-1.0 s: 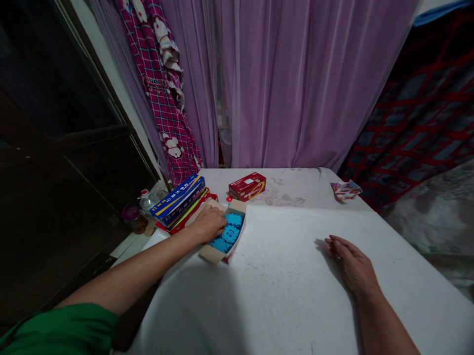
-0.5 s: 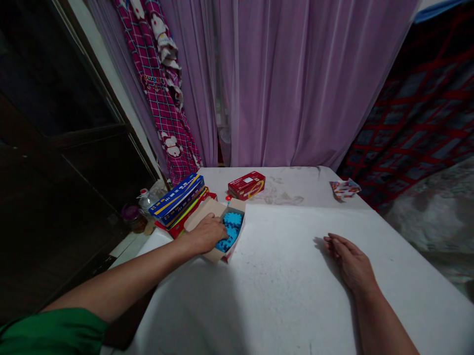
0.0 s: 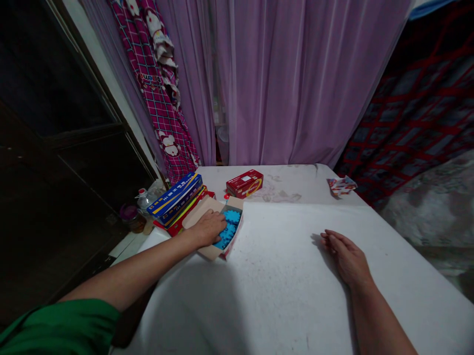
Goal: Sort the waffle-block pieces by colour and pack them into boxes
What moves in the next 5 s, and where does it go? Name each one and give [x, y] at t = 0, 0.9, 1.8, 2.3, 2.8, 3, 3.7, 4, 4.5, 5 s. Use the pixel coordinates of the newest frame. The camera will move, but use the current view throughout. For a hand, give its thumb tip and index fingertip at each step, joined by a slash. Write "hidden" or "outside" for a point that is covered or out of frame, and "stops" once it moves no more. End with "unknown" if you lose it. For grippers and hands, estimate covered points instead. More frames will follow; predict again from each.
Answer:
left hand: [220, 239]/[222, 231] [218, 234]/[223, 235] [199, 231]/[203, 231] [234, 223]/[234, 211] [235, 219]/[237, 214] [229, 213]/[233, 212] [226, 230]/[225, 223] [232, 229]/[226, 224] [230, 234]/[230, 224] [224, 227]/[226, 230]

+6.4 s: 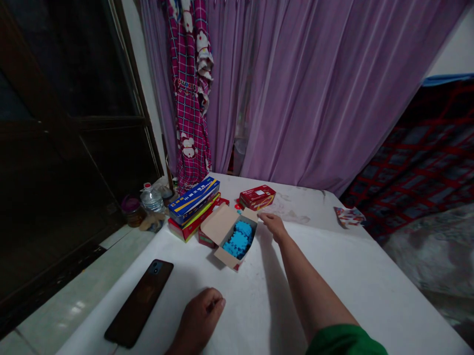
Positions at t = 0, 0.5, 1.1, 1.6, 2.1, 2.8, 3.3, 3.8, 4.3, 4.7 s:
white and red cardboard box: [237, 242] [255, 254] [261, 255] stops
bunch of blue waffle-block pieces: [239, 240] [256, 255] [261, 258] [261, 258] [261, 258] [261, 258] [261, 258] [261, 258] hidden hidden
left hand: [221, 299]/[220, 310] [225, 281]/[225, 262] [238, 265]/[242, 250] [243, 262]/[245, 257] [243, 260]/[245, 258] [240, 262]/[245, 257] [233, 256]/[236, 250] [238, 252]/[244, 237] [239, 256]/[249, 249] [242, 265]/[251, 249]
right hand: [258, 213]/[258, 217] [295, 256]/[293, 260] [290, 264]/[283, 260] [286, 262]/[280, 262] [281, 249]/[283, 232] [280, 249]/[285, 222] [297, 247]/[284, 243] [286, 255]/[279, 247] [282, 262]/[274, 253] [287, 263]/[280, 253]

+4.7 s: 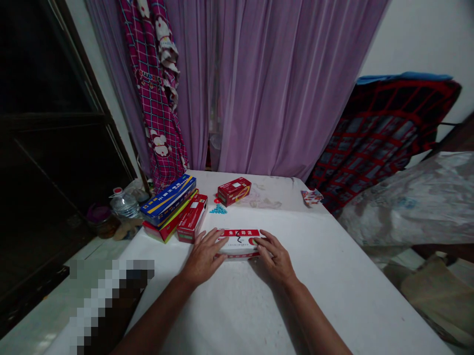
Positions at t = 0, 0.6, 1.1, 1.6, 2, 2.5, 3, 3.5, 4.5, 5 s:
white and red cardboard box: [239, 243] [244, 231] [242, 225] [242, 225] [244, 225] [246, 226] [248, 231] stops
left hand: [221, 255]/[229, 238] [231, 237]/[226, 211] [222, 245]/[223, 233] [222, 250]/[228, 245] [220, 234]/[219, 223] [226, 231]/[224, 218] [230, 237]/[226, 224] [231, 235]/[227, 221] stops
right hand: [260, 245]/[255, 237] [282, 253]/[277, 250] [285, 255]/[277, 253] [279, 260]/[274, 257] [269, 236]/[272, 224] [262, 235]/[264, 218] [263, 241]/[262, 219] [262, 238]/[261, 223] [268, 242]/[269, 238] [269, 237]/[268, 244]

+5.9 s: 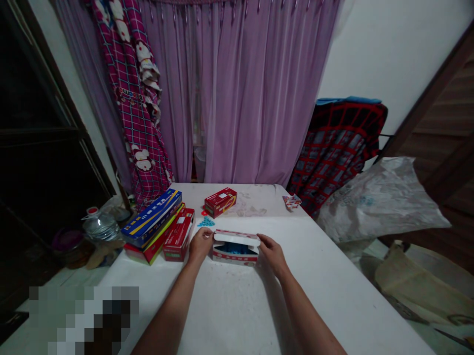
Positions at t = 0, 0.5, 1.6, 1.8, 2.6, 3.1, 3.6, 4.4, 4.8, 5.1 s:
white and red cardboard box: [236, 247] [235, 245] [235, 248] [236, 249] [236, 249] [238, 235] [240, 236] [245, 225] [255, 220] [270, 212]
bunch of blue waffle-block pieces: [236, 249] [236, 249] [236, 249] [236, 249] [237, 249] [240, 238] [245, 257] [241, 257] stops
left hand: [213, 234]/[212, 234] [217, 227]/[217, 228] [212, 236]/[214, 228] [206, 245]/[215, 234] [220, 240]/[217, 241] [219, 230]/[220, 231] [228, 231]/[223, 237] unknown
right hand: [257, 239]/[256, 237] [255, 230]/[255, 236] [256, 243]/[248, 238] [259, 247]/[251, 237] [259, 246]/[252, 241] [259, 235]/[253, 228] [257, 235]/[260, 241] [264, 235]/[261, 224] [272, 228]/[274, 220] [290, 219]/[288, 213]

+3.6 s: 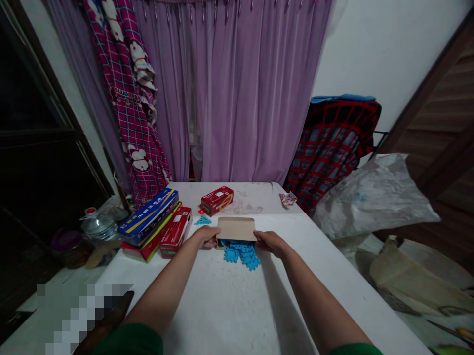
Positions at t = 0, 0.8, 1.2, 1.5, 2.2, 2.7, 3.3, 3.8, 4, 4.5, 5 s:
white and red cardboard box: [236, 233] [240, 222] [251, 218] [266, 209] [279, 215] stops
bunch of blue waffle-block pieces: [241, 253] [237, 253] [237, 253] [237, 253] [242, 255] [234, 251] [230, 247] [230, 245] [228, 244] [230, 246] [232, 272]
long red cardboard box: [176, 231] [176, 231] [176, 231] [176, 231] [176, 231] [176, 231] [176, 231] [176, 231] [176, 231] [178, 227] [193, 237]
right hand: [252, 232]/[255, 238] [259, 232]/[256, 221] [267, 224]/[269, 217] [284, 215]/[283, 209] [278, 233]/[280, 226] [244, 232]/[240, 231] [257, 244]/[253, 244] [239, 235]/[237, 231] [237, 246]/[234, 239] [252, 252]/[249, 248] [255, 256]/[251, 251]

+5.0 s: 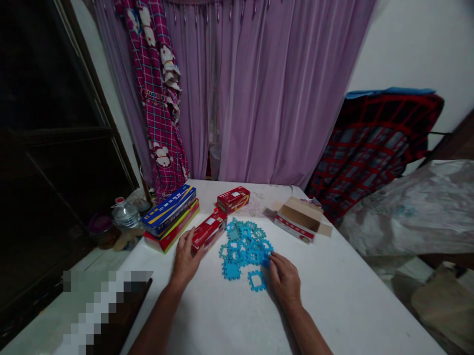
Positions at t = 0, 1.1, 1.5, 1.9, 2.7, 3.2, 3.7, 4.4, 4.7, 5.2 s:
long red cardboard box: [207, 234] [214, 247] [213, 249] [215, 245] [215, 246] [216, 246] [214, 249] [241, 231] [243, 234] [244, 236]
bunch of red waffle-block pieces: hidden hidden [203, 252] [206, 250] [205, 247] [204, 247] [206, 247] [235, 241] [240, 250] [242, 254]
left hand: [198, 245]/[192, 227] [194, 249]/[196, 245] [192, 241]/[193, 242] [188, 225]/[190, 226] [194, 241]/[193, 234] [185, 240]/[191, 234] [191, 243]/[195, 232] [217, 232]/[219, 232] [222, 233]/[221, 237] [223, 245]/[226, 236]
right hand: [270, 261]/[266, 256] [237, 246]/[234, 234] [236, 244]/[235, 231] [236, 224]/[237, 233] [237, 231]/[234, 231] [245, 236]/[239, 228] [234, 242]/[233, 237] unknown

